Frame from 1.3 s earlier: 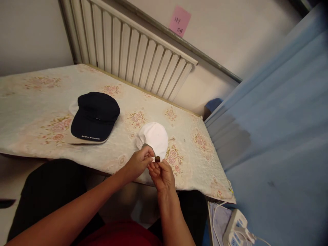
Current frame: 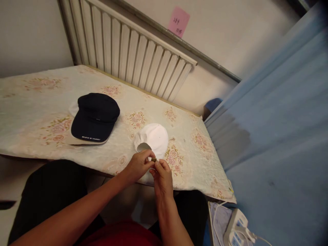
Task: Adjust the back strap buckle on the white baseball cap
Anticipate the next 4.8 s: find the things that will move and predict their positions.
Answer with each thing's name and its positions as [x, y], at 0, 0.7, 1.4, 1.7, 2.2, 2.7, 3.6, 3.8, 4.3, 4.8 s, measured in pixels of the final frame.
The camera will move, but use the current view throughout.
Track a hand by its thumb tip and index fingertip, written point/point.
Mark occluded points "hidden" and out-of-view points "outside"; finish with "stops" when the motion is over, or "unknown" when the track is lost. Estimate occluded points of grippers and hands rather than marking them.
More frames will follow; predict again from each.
white baseball cap: [153, 140] [152, 140] [152, 141] [152, 141] [153, 141] [156, 141] [160, 139] [161, 139] [160, 138] [158, 138]
left hand: [152, 162]/[154, 160] [154, 163]/[154, 161] [152, 163]/[153, 163] [152, 163]/[153, 163] [152, 163]/[153, 162] [138, 150]/[137, 148] [144, 148]/[147, 143] [145, 148]/[149, 142] [144, 141]/[155, 139] [140, 138]/[152, 141]
right hand: [156, 161]/[157, 162] [157, 161]/[158, 164] [158, 160]/[158, 164] [161, 159]/[160, 162] [161, 159]/[160, 160] [162, 159]/[165, 157] [169, 157]/[172, 156] stops

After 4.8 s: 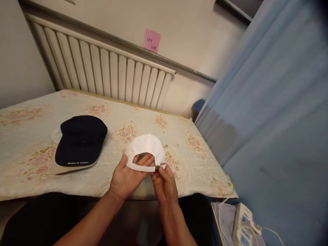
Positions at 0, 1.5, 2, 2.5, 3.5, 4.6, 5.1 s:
white baseball cap: [146, 150] [146, 153] [147, 155] [150, 158] [155, 160] [153, 162] [153, 163]
left hand: [128, 154]/[140, 154] [127, 157]/[143, 155] [137, 162]/[147, 156] [144, 166]/[153, 160] [145, 165]/[151, 163] [139, 168]/[145, 161] [141, 170]/[148, 164]
right hand: [160, 167]/[163, 165] [165, 170]/[161, 165] [163, 170]/[157, 163] [166, 175]/[162, 167] [170, 171]/[163, 166] stops

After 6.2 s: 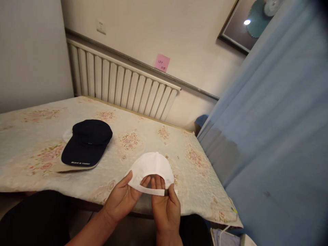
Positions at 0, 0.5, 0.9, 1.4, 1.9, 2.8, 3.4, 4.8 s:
right hand: [171, 181]/[166, 176] [172, 182]/[165, 176] [172, 182]/[164, 176] [170, 181]/[162, 175] [168, 182]/[160, 176] [169, 181]/[161, 178] stops

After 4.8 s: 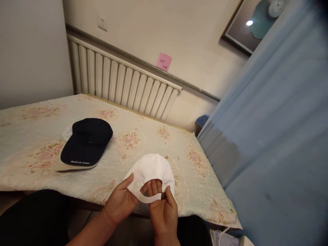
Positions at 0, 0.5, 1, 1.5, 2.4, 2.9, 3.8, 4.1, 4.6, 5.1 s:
white baseball cap: [151, 174] [150, 174] [151, 175] [150, 173] [148, 166] [148, 168] [151, 168] [151, 168] [154, 171] [155, 173]
left hand: [136, 175]/[143, 169] [136, 176]/[142, 170] [136, 176]/[142, 172] [134, 174]/[141, 170] [135, 172]/[145, 168] [135, 172]/[142, 167] [133, 168]/[145, 163] [131, 167]/[143, 161] [137, 171]/[147, 164] [138, 171]/[147, 164]
right hand: [167, 184]/[161, 181] [167, 184]/[159, 182] [166, 185]/[159, 182] [165, 183]/[158, 180] [167, 174]/[161, 171] [170, 177]/[164, 172] [173, 178]/[165, 172] [173, 176]/[165, 173] [172, 184]/[166, 171] [162, 181]/[161, 173]

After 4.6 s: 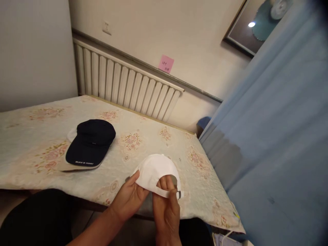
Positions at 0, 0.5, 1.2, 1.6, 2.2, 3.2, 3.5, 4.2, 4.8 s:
white baseball cap: [156, 172] [158, 174] [158, 179] [156, 179] [153, 176] [157, 179] [155, 178] [153, 178] [153, 184]
left hand: [140, 172]/[150, 165] [141, 172]/[150, 165] [146, 176]/[151, 169] [138, 170]/[148, 165] [145, 178]/[150, 171] [146, 179]/[148, 166] [142, 177]/[145, 164] [128, 169]/[136, 167] [125, 168]/[143, 170]
right hand: [175, 185]/[168, 172] [164, 182]/[163, 174] [165, 185]/[173, 174] [169, 184]/[172, 174] [164, 185]/[170, 174] [163, 185]/[168, 174] [166, 184]/[168, 173] [169, 184]/[171, 172] [172, 184]/[165, 176]

